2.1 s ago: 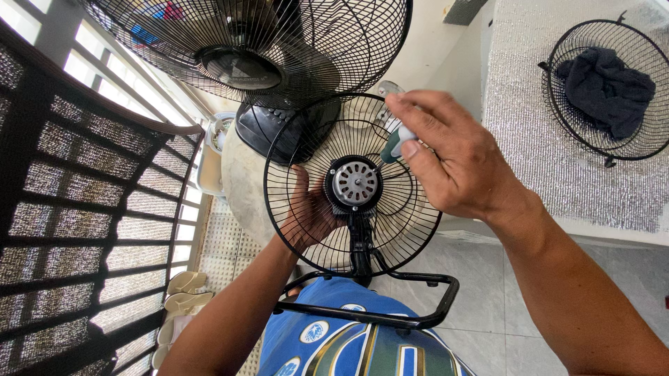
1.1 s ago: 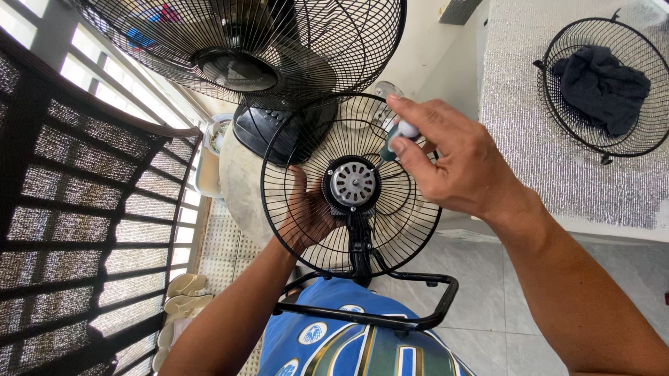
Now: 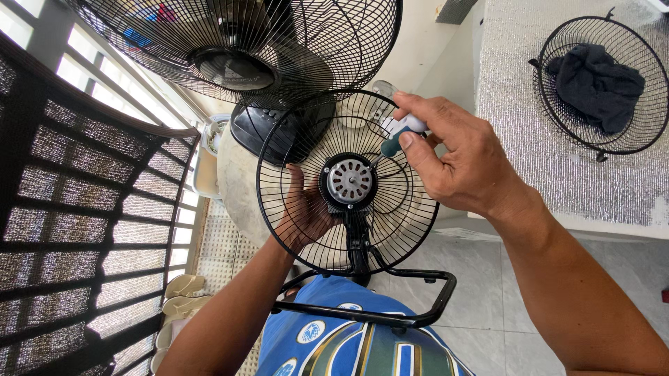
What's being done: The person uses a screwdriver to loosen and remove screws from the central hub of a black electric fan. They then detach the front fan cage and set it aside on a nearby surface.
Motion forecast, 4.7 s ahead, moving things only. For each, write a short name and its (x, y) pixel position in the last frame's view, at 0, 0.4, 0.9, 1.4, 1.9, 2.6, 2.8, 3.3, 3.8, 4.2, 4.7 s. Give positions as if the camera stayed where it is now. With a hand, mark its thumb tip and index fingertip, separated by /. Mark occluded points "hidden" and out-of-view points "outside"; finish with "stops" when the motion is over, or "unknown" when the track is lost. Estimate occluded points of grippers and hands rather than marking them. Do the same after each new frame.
right hand: (408, 138)/(396, 100) (408, 137)/(395, 99) (376, 162)/(372, 125) (397, 153)/(377, 107) (382, 154)/(377, 111) (383, 155)/(379, 110) (394, 147)/(386, 95) (381, 157)/(378, 109) (396, 147)/(383, 99) (393, 148)/(380, 107) (395, 147)/(384, 107)

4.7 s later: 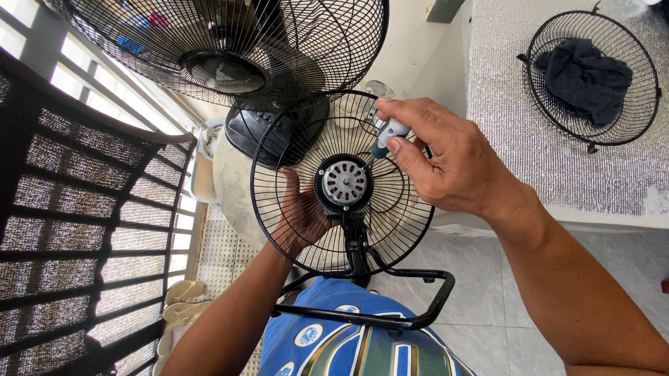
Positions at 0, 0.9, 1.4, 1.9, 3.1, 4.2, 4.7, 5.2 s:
small black fan with wire cage and stand: (344, 185) (345, 183) (344, 184) (343, 183) (319, 191) (322, 191) (319, 187) (321, 185)
screwdriver with green and white handle: (382, 146) (384, 145) (375, 147) (376, 148) (383, 177) (387, 180) (381, 182) (362, 192)
left hand: (282, 167)/(344, 167) (282, 166)/(343, 166) (281, 166)/(340, 165) (281, 164)/(337, 160) (257, 154)/(284, 149) (263, 157)/(280, 157) (258, 154)/(268, 158) (263, 150)/(293, 153)
right hand: (392, 145)/(380, 105) (398, 141)/(385, 102) (387, 151)/(367, 113) (386, 150)/(375, 123) (390, 192)/(388, 170) (393, 193)/(393, 175) (390, 198)/(387, 176) (379, 208)/(358, 193)

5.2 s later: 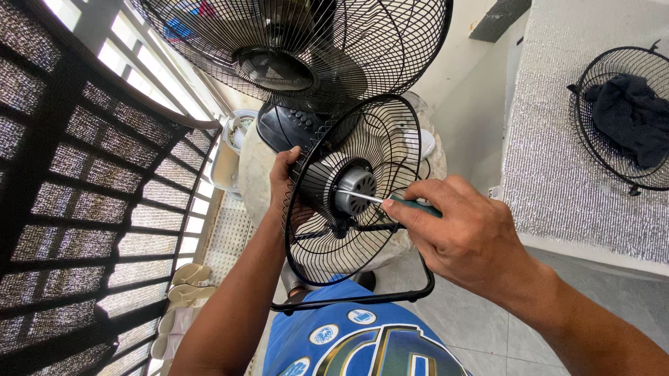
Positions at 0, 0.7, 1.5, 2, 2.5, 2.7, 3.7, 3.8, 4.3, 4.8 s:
screwdriver with green and white handle: (393, 203) (395, 204) (392, 210) (394, 211) (395, 212) (395, 213) (402, 218) stops
left hand: (294, 147)/(321, 154) (296, 148)/(321, 157) (297, 146)/(323, 152) (302, 147)/(325, 160) (298, 148)/(324, 159) (300, 148)/(324, 158) (303, 149)/(328, 150) (304, 149)/(330, 150) stops
right hand: (406, 221)/(389, 204) (407, 225)/(388, 207) (400, 228)/(396, 205) (403, 233)/(398, 209) (404, 230)/(400, 207) (403, 231)/(399, 208) (405, 230)/(402, 208) (412, 232)/(408, 217) (408, 229)/(405, 207) (404, 224)/(402, 211)

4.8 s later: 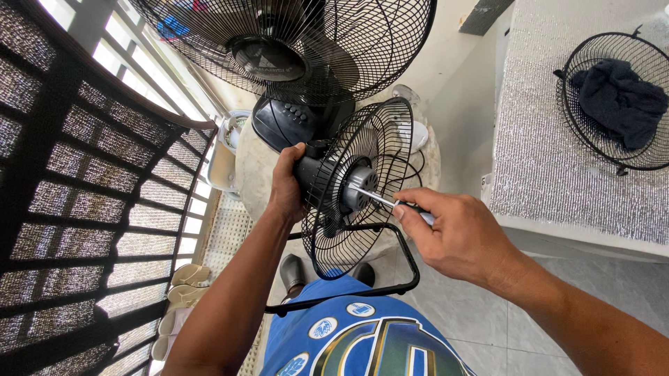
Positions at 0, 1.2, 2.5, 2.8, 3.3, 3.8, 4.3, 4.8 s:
small black fan with wire cage and stand: (348, 187) (328, 179) (332, 179) stops
screwdriver with green and white handle: (398, 207) (380, 208) (385, 207) (388, 209) (386, 209) (387, 206) stops
left hand: (299, 146)/(323, 155) (282, 151)/(319, 150) (285, 148)/(305, 152) (287, 148)/(308, 151) (288, 148)/(311, 156) stops
right hand: (395, 212)/(393, 201) (387, 223)/(381, 202) (393, 220)/(393, 203) (385, 224)/(398, 199) (398, 219)/(396, 202) stops

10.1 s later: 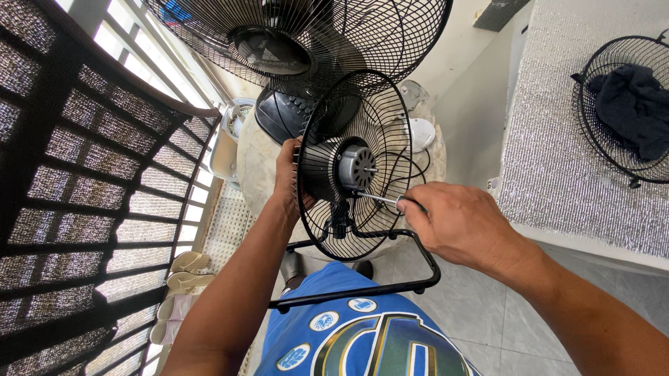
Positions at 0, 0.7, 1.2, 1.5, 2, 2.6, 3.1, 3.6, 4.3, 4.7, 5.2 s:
right hand: (403, 206)/(412, 207) (406, 215)/(412, 204) (402, 212)/(411, 199) (406, 211)/(410, 197) (406, 211)/(410, 198) (403, 218)/(409, 202) (408, 217)/(414, 205) (413, 208)/(421, 200) (409, 217)/(421, 205) (403, 217)/(412, 220) (389, 216)/(396, 219)

